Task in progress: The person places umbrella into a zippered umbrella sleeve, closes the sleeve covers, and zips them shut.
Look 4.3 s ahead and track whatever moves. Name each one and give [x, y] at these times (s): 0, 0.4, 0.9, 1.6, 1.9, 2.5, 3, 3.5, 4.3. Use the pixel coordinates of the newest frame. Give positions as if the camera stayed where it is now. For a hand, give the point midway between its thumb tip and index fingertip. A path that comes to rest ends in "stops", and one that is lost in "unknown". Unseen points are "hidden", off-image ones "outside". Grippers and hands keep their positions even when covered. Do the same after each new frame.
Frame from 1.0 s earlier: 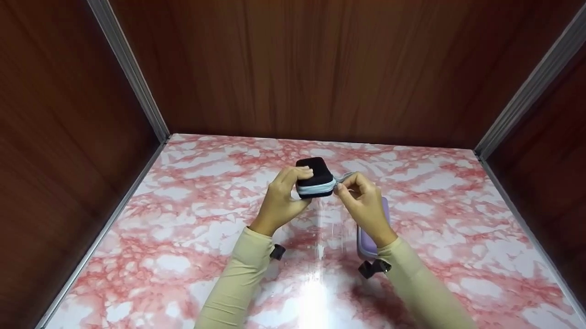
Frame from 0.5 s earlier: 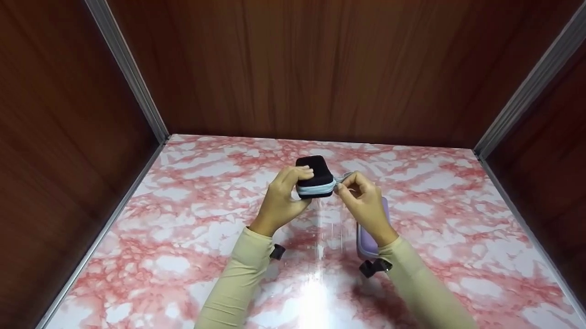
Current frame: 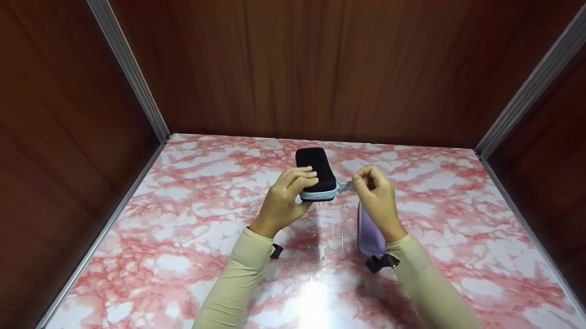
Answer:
black zippered umbrella case: [316, 174] [321, 178] [328, 183] [329, 182] [330, 185] [326, 191] [322, 203] [319, 213] [318, 218]
left hand: [318, 186] [325, 193] [330, 198] [324, 190] [322, 184] [319, 186] [318, 196] [317, 206] [317, 212]
right hand: [359, 176] [354, 172] [347, 170] [349, 171] [349, 173] [343, 182] [339, 192] [335, 204] [333, 209]

